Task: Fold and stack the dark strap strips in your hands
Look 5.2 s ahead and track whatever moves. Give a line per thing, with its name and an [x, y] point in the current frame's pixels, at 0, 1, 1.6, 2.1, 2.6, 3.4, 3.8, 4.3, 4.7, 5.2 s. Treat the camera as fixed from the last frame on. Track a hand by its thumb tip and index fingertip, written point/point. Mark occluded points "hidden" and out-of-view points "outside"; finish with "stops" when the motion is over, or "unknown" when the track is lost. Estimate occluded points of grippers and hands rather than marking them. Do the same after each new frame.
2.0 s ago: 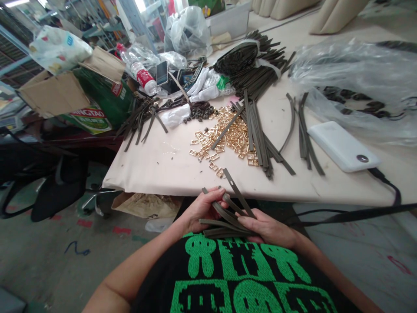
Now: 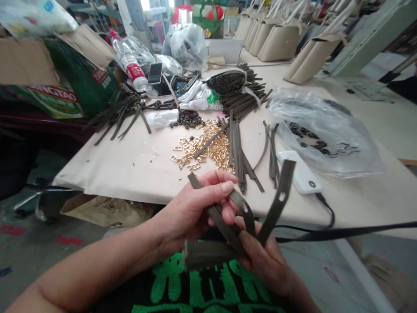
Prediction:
bunch of dark strap strips: [225, 237] [196, 207] [202, 205] [195, 199] [207, 171] [219, 202] [213, 205] [216, 203] stops
few dark strap strips: [275, 209] [217, 184] [222, 175] [265, 133] [270, 149] stops
left hand: [215, 196]/[225, 188] [182, 211]/[197, 182] [190, 180]/[198, 181] [172, 170]/[177, 171] [195, 232]/[217, 214] [180, 180]/[188, 184] [195, 194]/[196, 192] [195, 193]/[195, 186] [194, 193]/[195, 185] [196, 198]/[196, 198]
right hand: [231, 234]/[217, 232] [206, 202]/[207, 220] [222, 184]/[214, 194] [266, 121]/[271, 108] [214, 151]/[190, 154] [217, 203]/[210, 220] [204, 211]/[199, 212] [206, 206]/[205, 219] [207, 213]/[202, 214] [206, 209]/[205, 214]

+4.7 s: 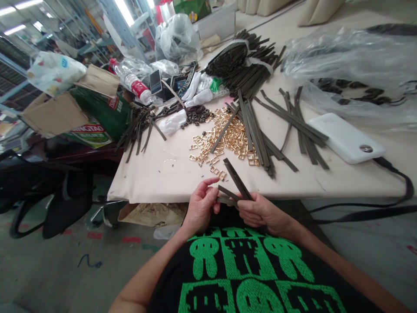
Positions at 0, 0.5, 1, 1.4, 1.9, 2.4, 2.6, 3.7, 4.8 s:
left hand: [218, 187]/[218, 179] [221, 193]/[221, 192] [229, 198]/[230, 195] [228, 196]/[230, 195] [227, 197]/[226, 198] [226, 198]/[227, 198] [221, 196]/[226, 197] [223, 194]/[223, 197] [225, 195]/[222, 183]
right hand: [236, 205]/[232, 207] [234, 201]/[235, 206] [237, 203]/[227, 200] [238, 203]/[226, 197] [237, 203]/[225, 197] [236, 203]/[224, 196] [235, 201]/[224, 196] [237, 200]/[225, 193] [235, 200]/[227, 201]

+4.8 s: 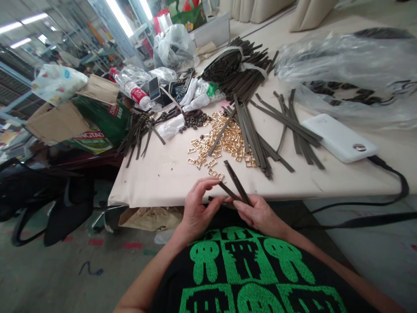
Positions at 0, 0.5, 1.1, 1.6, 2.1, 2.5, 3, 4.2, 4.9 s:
bunch of dark strap strips: [240, 197] [240, 203] [242, 202] [242, 201] [240, 204] [239, 202] [243, 199] [228, 210] [230, 213]
left hand: [222, 197]/[219, 185] [223, 194]/[220, 194] [226, 197]/[224, 197] [232, 203]/[232, 203] [223, 205]/[227, 209] [223, 200]/[227, 206] [206, 189]/[208, 190] [223, 196]/[222, 192] [217, 191]/[223, 200]
right hand: [232, 201]/[225, 203] [236, 205]/[231, 205] [237, 207]/[232, 205] [237, 205]/[231, 204] [235, 207]/[228, 205] [235, 205]/[228, 203] [237, 203]/[231, 201] [233, 205]/[225, 213] [229, 213]/[224, 212]

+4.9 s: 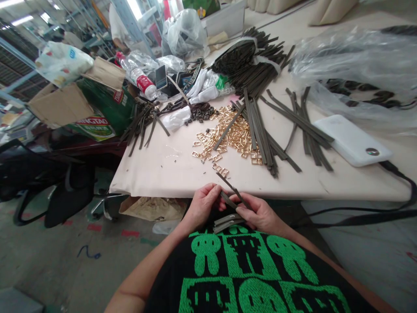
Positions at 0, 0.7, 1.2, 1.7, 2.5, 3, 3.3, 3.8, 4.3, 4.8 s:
left hand: [222, 185]/[226, 195] [225, 193]/[226, 198] [235, 202]/[235, 201] [229, 198]/[234, 204] [208, 181]/[215, 187] [222, 192]/[219, 194] [227, 198]/[229, 189] [221, 188]/[216, 189] [224, 188]/[219, 188] [225, 190]/[222, 192]
right hand: [232, 208]/[227, 206] [238, 202]/[229, 198] [240, 206]/[229, 199] [241, 206]/[229, 199] [240, 202]/[229, 201] [236, 204]/[227, 216] [229, 211]/[225, 219] [233, 206]/[222, 202] [236, 203]/[227, 197] [237, 202]/[228, 196]

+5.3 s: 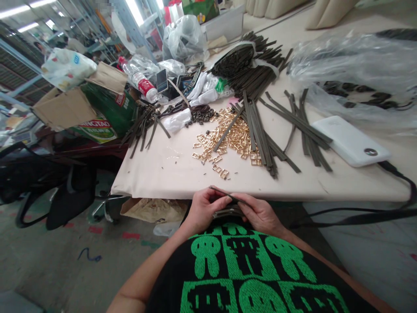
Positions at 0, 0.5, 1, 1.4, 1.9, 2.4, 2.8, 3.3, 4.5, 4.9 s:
bunch of dark strap strips: [231, 207] [229, 207] [230, 207] [230, 204] [228, 208] [229, 209] [231, 209] [229, 211] [289, 100] [295, 109]
left hand: [231, 199]/[229, 198] [222, 203]/[228, 203] [222, 198]/[227, 201] [204, 187]/[206, 182] [216, 185]/[215, 195] [221, 188]/[220, 197] [221, 190]/[218, 195] [223, 194]/[221, 204] unknown
right hand: [237, 203]/[228, 198] [236, 206]/[225, 201] [237, 204]/[227, 200] [234, 203]/[224, 200] [234, 212]/[220, 200] [235, 212]/[219, 199] [237, 210]/[221, 198] [237, 213]/[220, 203] [295, 51]/[308, 34] [285, 78]/[297, 58]

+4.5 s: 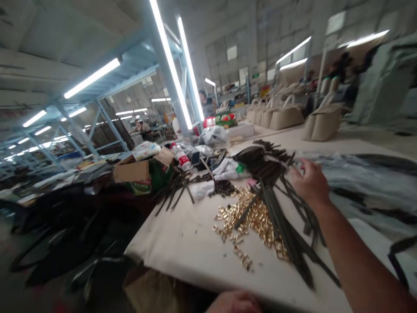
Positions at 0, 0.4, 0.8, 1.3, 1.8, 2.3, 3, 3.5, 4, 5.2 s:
bunch of dark strap strips: [301, 196] [310, 205] [319, 215] stops
thick bunch of dark strap strips: [281, 228] [281, 228] [281, 228] [281, 228] [281, 228] [288, 230] [290, 213] [248, 248] [250, 282] [252, 275]
right hand: [293, 168]/[299, 159] [290, 182]/[296, 171] [272, 193]/[272, 182] [213, 224]/[206, 207] [195, 233]/[191, 218] [267, 205]/[276, 203] [277, 196]/[276, 195] [251, 260]/[255, 269] [253, 295]/[256, 311] [250, 300]/[238, 288]

